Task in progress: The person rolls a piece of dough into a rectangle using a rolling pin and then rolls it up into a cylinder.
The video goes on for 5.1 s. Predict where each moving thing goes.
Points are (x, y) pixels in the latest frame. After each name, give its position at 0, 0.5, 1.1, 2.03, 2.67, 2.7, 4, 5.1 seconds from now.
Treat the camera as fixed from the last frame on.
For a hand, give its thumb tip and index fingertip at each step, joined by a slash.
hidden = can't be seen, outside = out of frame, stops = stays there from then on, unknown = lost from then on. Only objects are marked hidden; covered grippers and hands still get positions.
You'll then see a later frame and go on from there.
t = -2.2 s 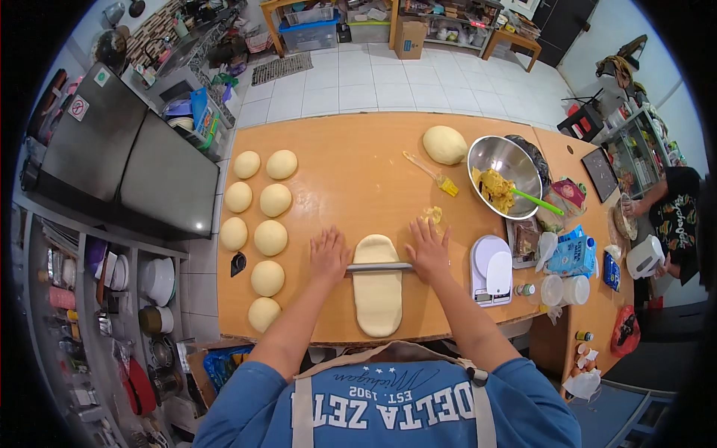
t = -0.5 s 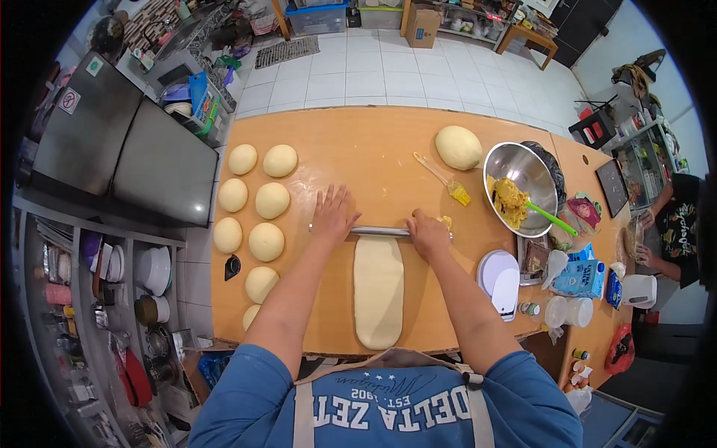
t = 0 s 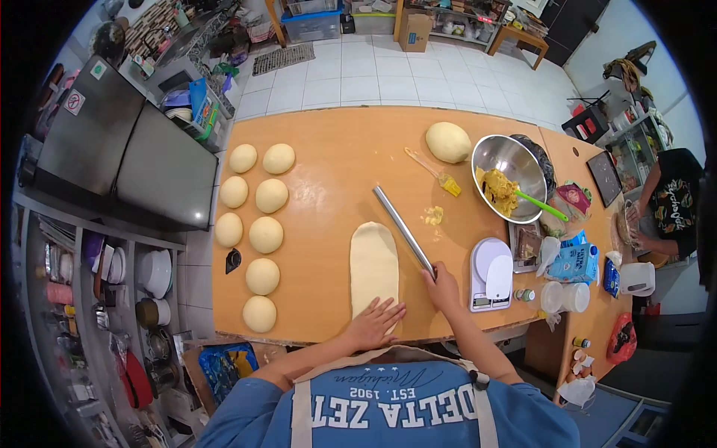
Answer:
metal rolling pin: (407, 235) (423, 260) (434, 262) stops
flattened piece of dough: (374, 279) (374, 279) (374, 279) (376, 296) (384, 323) (384, 320) (379, 246) (377, 250)
left hand: (397, 337)/(403, 309) (392, 343)/(400, 318) (381, 317)/(393, 292) (364, 269)/(366, 265) (366, 302)/(374, 291) (364, 291)/(373, 280) (369, 327)/(373, 297) (371, 274)/(363, 241)
right hand: (423, 272)/(431, 269) (436, 292)/(446, 283) (413, 265)/(415, 247) (392, 265)/(385, 259) (416, 305)/(405, 293) (416, 292)/(405, 280) (435, 292)/(434, 273) (387, 273)/(403, 240)

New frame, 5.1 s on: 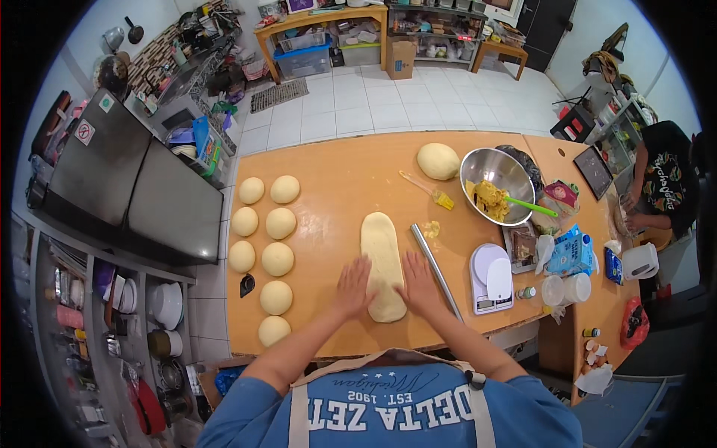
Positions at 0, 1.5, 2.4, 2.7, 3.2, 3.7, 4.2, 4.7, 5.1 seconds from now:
left hand: (378, 289)/(368, 259) (401, 232)/(390, 211) (381, 233)/(369, 210) (378, 269)/(373, 244) (383, 269)/(371, 243) (386, 322)/(376, 293) (377, 342)/(370, 312) (373, 342)/(372, 313) unknown
right hand: (392, 287)/(405, 255) (397, 301)/(407, 274) (395, 297)/(405, 269) (373, 261)/(387, 232) (377, 271)/(394, 242) (390, 325)/(400, 292) (402, 336)/(406, 309) (403, 336)/(408, 314) (403, 336)/(408, 315)

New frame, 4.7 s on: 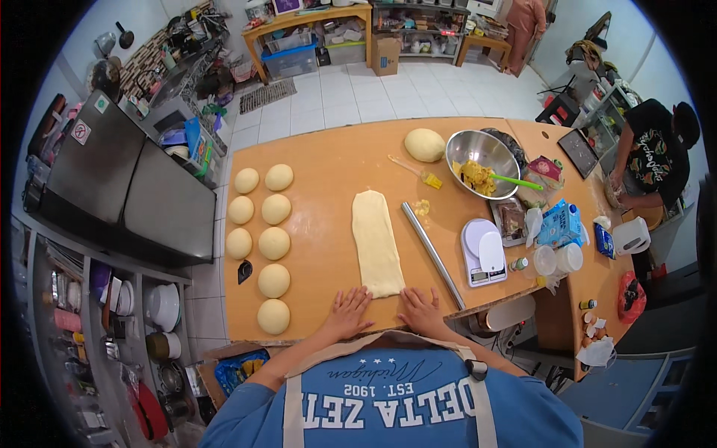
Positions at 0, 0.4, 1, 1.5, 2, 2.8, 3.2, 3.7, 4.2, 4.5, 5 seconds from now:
right hand: (401, 315)/(405, 292) (401, 315)/(405, 293) (395, 316)/(399, 295) (394, 318)/(396, 299) (390, 322)/(391, 301) (382, 321)/(381, 302) (382, 323)/(380, 304) (386, 324)/(384, 306) (391, 324)/(389, 303) (393, 323)/(393, 302) (398, 318)/(400, 299)

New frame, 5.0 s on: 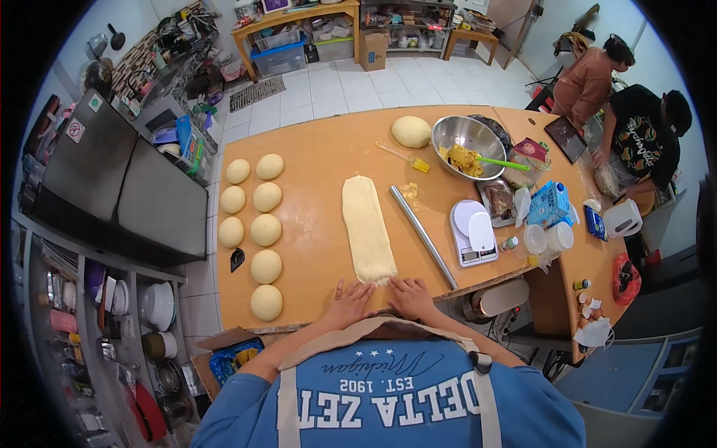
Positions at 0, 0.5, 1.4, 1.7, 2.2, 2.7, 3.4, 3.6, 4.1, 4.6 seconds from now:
left hand: (375, 313)/(372, 285) (373, 312)/(369, 285) (370, 310)/(364, 285) (368, 309)/(363, 285) (366, 306)/(361, 283) (366, 305)/(362, 281) (360, 304)/(360, 284) (364, 305)/(360, 284) (366, 300)/(361, 277) (370, 306)/(367, 282)
right hand: (391, 301)/(391, 282) (392, 298)/(395, 279) (391, 298)/(391, 281) (391, 296)/(390, 278) (394, 292)/(392, 279) (395, 292)/(392, 278) (401, 278)/(397, 267) (385, 215)/(381, 201) (358, 213)/(354, 197) (393, 295)/(384, 286)

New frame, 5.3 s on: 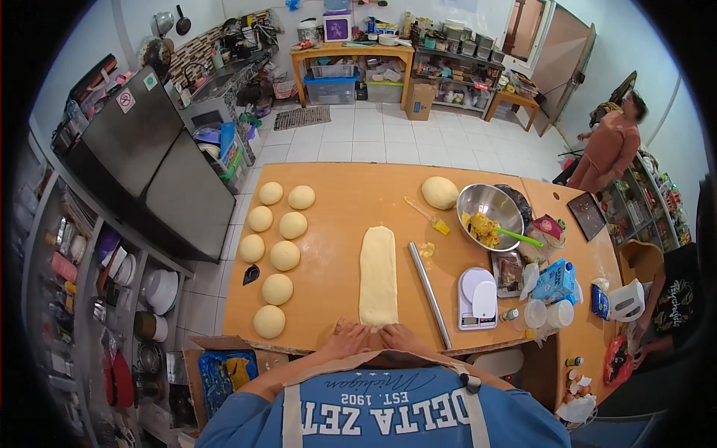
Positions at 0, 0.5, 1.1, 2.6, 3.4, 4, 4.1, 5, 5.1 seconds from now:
left hand: (367, 350)/(367, 327) (369, 350)/(369, 328) (370, 350)/(372, 330) (364, 344)/(365, 323) (376, 271)/(372, 250) (375, 251)/(371, 231) stops
right hand: (384, 341)/(381, 331) (385, 343)/(382, 331) (387, 341)/(383, 332) (397, 340)/(394, 328) (371, 272)/(379, 250) (375, 250)/(382, 233) (373, 252)/(380, 234) (373, 242)/(383, 230) (372, 243)/(380, 231)

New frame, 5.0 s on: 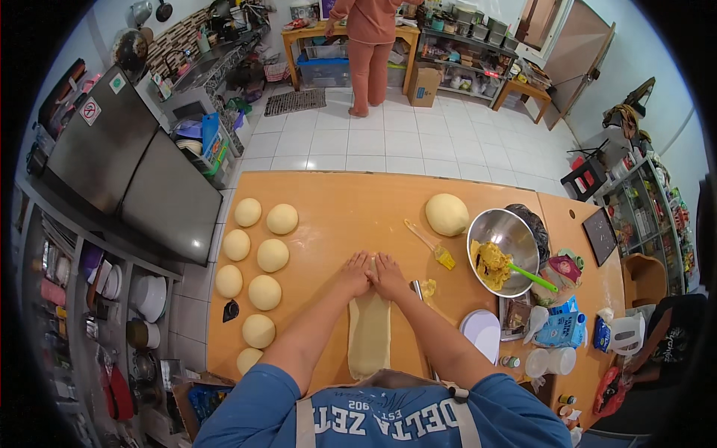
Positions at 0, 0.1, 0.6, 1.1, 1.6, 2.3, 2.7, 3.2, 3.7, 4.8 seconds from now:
flattened piece of dough: (370, 312) (369, 313) (369, 314) (370, 319) (369, 323) (370, 330) (369, 331) (369, 339) stops
left hand: (370, 277)/(368, 254) (370, 278)/(368, 255) (368, 285)/(367, 258) (369, 292)/(367, 263) (371, 297)/(364, 267) (368, 295)/(359, 276) (360, 304)/(352, 284) (362, 327)/(361, 309) (360, 327)/(351, 311) (367, 343)/(363, 317)

